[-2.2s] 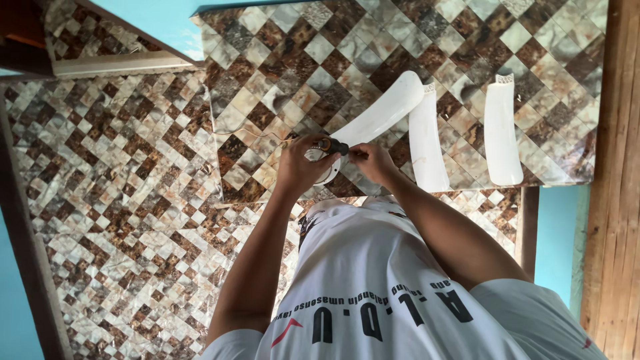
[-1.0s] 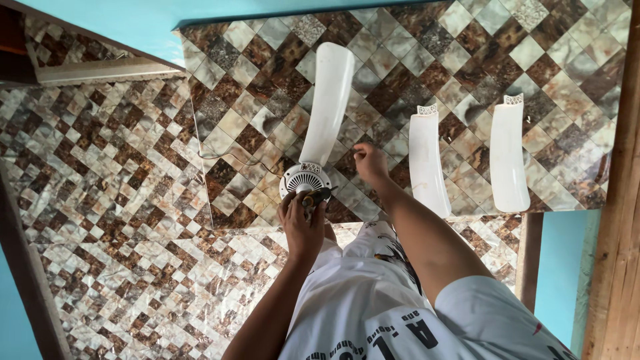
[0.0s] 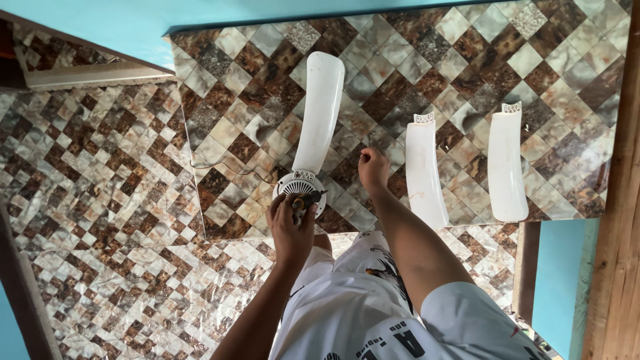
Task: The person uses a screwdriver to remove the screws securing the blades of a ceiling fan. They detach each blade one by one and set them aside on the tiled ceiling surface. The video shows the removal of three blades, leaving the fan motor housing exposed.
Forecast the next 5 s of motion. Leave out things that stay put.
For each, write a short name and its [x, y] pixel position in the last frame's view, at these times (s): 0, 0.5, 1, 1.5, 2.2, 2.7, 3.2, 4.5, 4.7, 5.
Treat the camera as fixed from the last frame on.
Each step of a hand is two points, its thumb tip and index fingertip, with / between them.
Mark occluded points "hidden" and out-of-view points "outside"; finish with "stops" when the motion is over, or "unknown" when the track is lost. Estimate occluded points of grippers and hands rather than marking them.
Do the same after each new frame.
white fan motor with attached blade: [299, 194] [299, 208] [290, 230] [292, 235] [305, 240] [307, 233] [299, 237] [291, 240] [295, 248] [301, 244]
black and yellow screwdriver: [309, 198] [306, 200] [337, 198] [346, 203] [334, 210] [338, 222] [322, 218] [311, 218] stops
left hand: [314, 207]/[299, 195] [313, 208]/[297, 196] [315, 244]/[290, 200] [297, 256]/[301, 226] [326, 255]/[306, 219] [331, 246]/[310, 211] [318, 247]/[285, 219] [311, 260]/[287, 219] [306, 244]/[303, 209] [312, 228]/[317, 194]
right hand: [363, 155]/[364, 152] [352, 187]/[352, 167] [328, 207]/[332, 188] [344, 211]/[349, 192] [332, 218]/[336, 200] [336, 229]/[338, 215] [317, 224]/[326, 207] [318, 226]/[304, 215] [313, 227]/[309, 213] [326, 222]/[319, 216]

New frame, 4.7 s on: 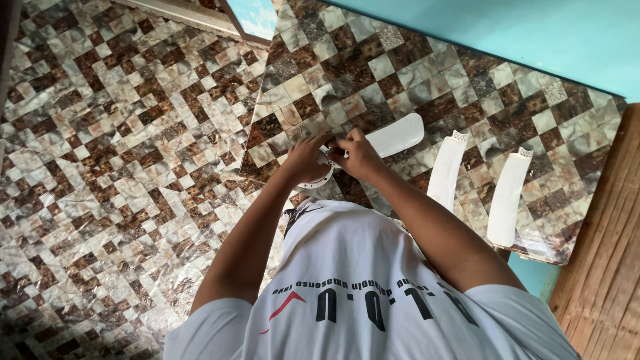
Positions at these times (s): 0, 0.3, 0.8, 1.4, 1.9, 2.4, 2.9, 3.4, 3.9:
white fan motor with attached blade: [314, 170] [318, 171] [322, 169] [325, 171] [326, 172] stops
black and yellow screwdriver: [336, 151] [340, 147] [345, 148] stops
left hand: [324, 169]/[333, 137] [332, 159]/[346, 132] [347, 161]/[348, 142] [345, 156]/[359, 137] [349, 157]/[355, 143] [345, 158]/[347, 144] [347, 160]/[350, 143] stops
right hand: [333, 159]/[333, 147] [347, 156]/[344, 147] [343, 153]/[350, 144] [354, 154]/[350, 145] [348, 155]/[350, 145] [346, 157]/[352, 144] [347, 156]/[353, 146] [349, 153]/[353, 145] [353, 154]/[352, 142]

